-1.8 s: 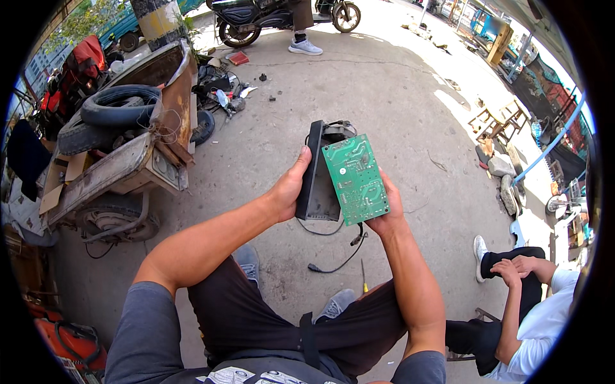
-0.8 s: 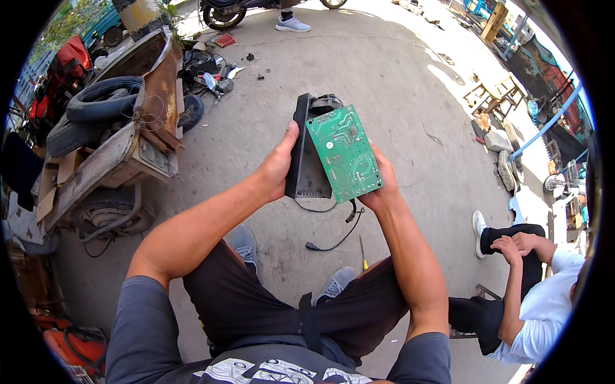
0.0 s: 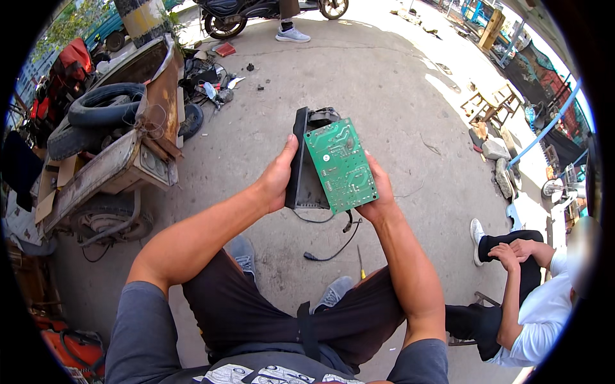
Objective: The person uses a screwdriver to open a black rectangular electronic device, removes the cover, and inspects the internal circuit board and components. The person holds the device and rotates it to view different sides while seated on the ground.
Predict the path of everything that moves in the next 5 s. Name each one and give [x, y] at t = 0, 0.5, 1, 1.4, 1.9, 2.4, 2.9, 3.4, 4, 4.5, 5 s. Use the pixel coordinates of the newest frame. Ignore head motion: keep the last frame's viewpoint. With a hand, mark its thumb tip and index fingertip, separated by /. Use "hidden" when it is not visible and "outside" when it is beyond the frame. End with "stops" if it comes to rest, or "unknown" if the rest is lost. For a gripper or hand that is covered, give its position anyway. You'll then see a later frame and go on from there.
left hand: [294, 135]/[325, 145] [293, 136]/[324, 144] [294, 135]/[326, 143] [292, 135]/[328, 141] [293, 133]/[330, 139] [294, 133]/[331, 138] [294, 131]/[333, 135] [294, 132]/[332, 137] [293, 132]/[331, 136] [294, 132]/[332, 138] [292, 133]/[328, 141]
right hand: [364, 151]/[337, 146] [363, 151]/[336, 148] [362, 152]/[335, 148] [361, 154]/[333, 151] [361, 155]/[332, 160] [360, 157]/[329, 162] [361, 158]/[329, 165] [360, 159]/[328, 163] [359, 160]/[330, 165] [359, 158]/[329, 163] [358, 158]/[338, 164]

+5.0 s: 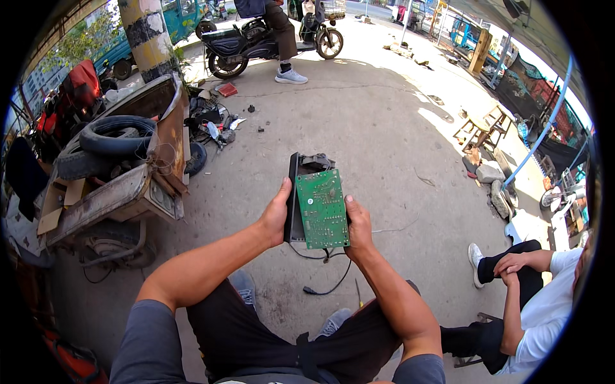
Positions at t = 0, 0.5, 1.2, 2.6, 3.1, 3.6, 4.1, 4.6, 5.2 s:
black electronic device with green circuit board: [316, 203] [314, 202] [316, 204] [322, 208] [323, 212] [323, 214] [323, 215] [321, 219] [328, 207]
left hand: [289, 176]/[322, 182] [287, 176]/[321, 182] [288, 178]/[320, 184] [290, 176]/[295, 173] [299, 189]/[302, 184] [298, 182]/[299, 186] [321, 211]/[322, 199] [321, 205]/[317, 200] [275, 174]/[272, 182]
right hand: [349, 196]/[332, 203] [347, 196]/[331, 201] [348, 196]/[323, 194] [351, 197]/[322, 197] [351, 201]/[321, 203] [348, 203]/[319, 205] [345, 202]/[319, 204] [341, 204]/[315, 208] [355, 196]/[326, 197]

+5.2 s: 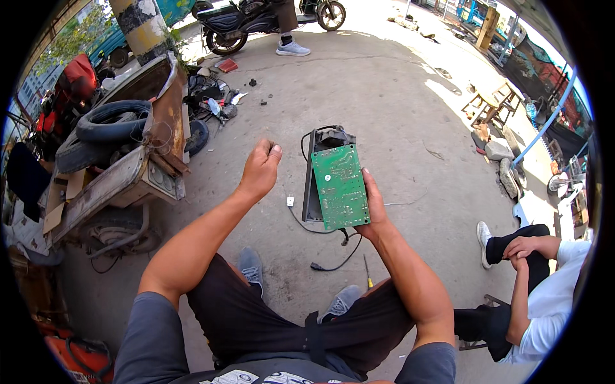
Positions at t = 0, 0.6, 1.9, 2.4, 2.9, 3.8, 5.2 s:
black electronic device with green circuit board: [335, 180] [345, 175] [346, 178] [347, 178] [347, 178] [350, 170] [350, 169]
left hand: [278, 146]/[275, 154] [278, 157]/[275, 162] [261, 169]/[253, 171] [262, 169]/[253, 166] [269, 167]/[260, 147] [341, 220]/[346, 212] [320, 184]/[317, 182]
right hand: [363, 168]/[333, 168] [376, 165]/[346, 162] [376, 166]/[347, 164] [376, 166]/[347, 162] [377, 165]/[347, 162] [377, 164]/[348, 159] [379, 163]/[353, 157]

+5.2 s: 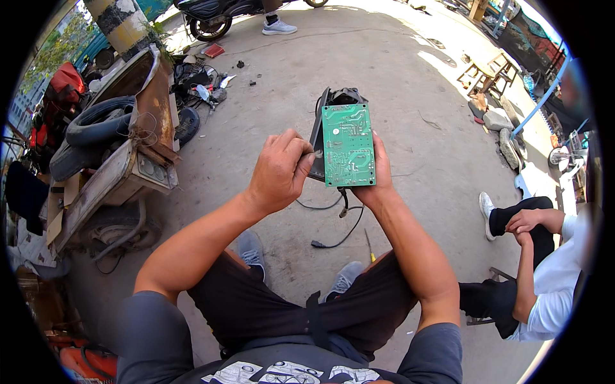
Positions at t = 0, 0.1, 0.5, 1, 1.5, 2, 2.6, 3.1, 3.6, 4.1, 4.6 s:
black electronic device with green circuit board: [343, 139] [344, 137] [341, 138] [341, 140] [341, 140] [338, 143] [337, 146] [334, 147] stops
left hand: [311, 156]/[308, 154] [303, 149]/[299, 149] [279, 144]/[278, 143] [270, 145]/[270, 145] [291, 142]/[292, 149] [301, 141]/[306, 150] [306, 147]/[314, 152] [310, 153]/[311, 153] stops
right hand: [373, 131]/[345, 126] [375, 131]/[346, 125] [373, 131]/[346, 126] [373, 132]/[345, 126] [372, 132]/[345, 127] [369, 133]/[339, 130] [364, 135]/[334, 133] [362, 134]/[332, 134] unknown

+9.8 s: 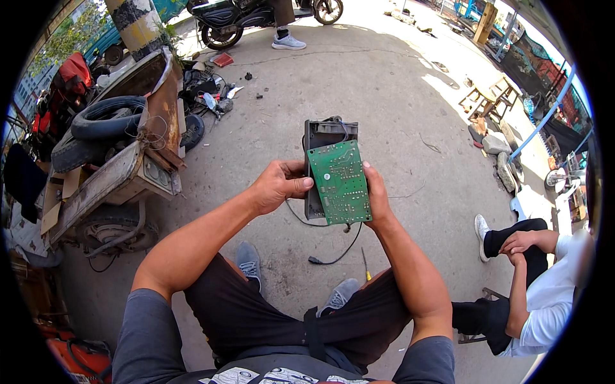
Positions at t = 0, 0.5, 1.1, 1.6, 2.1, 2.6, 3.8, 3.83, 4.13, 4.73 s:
right hand: [365, 163]/[335, 165] [362, 162]/[338, 169] [365, 166]/[358, 165] [364, 170]/[360, 169] [364, 169]/[359, 169] [363, 168]/[359, 169] [370, 165]/[361, 165] [371, 165]/[362, 165] [366, 171]/[357, 171] [364, 168]/[353, 174]

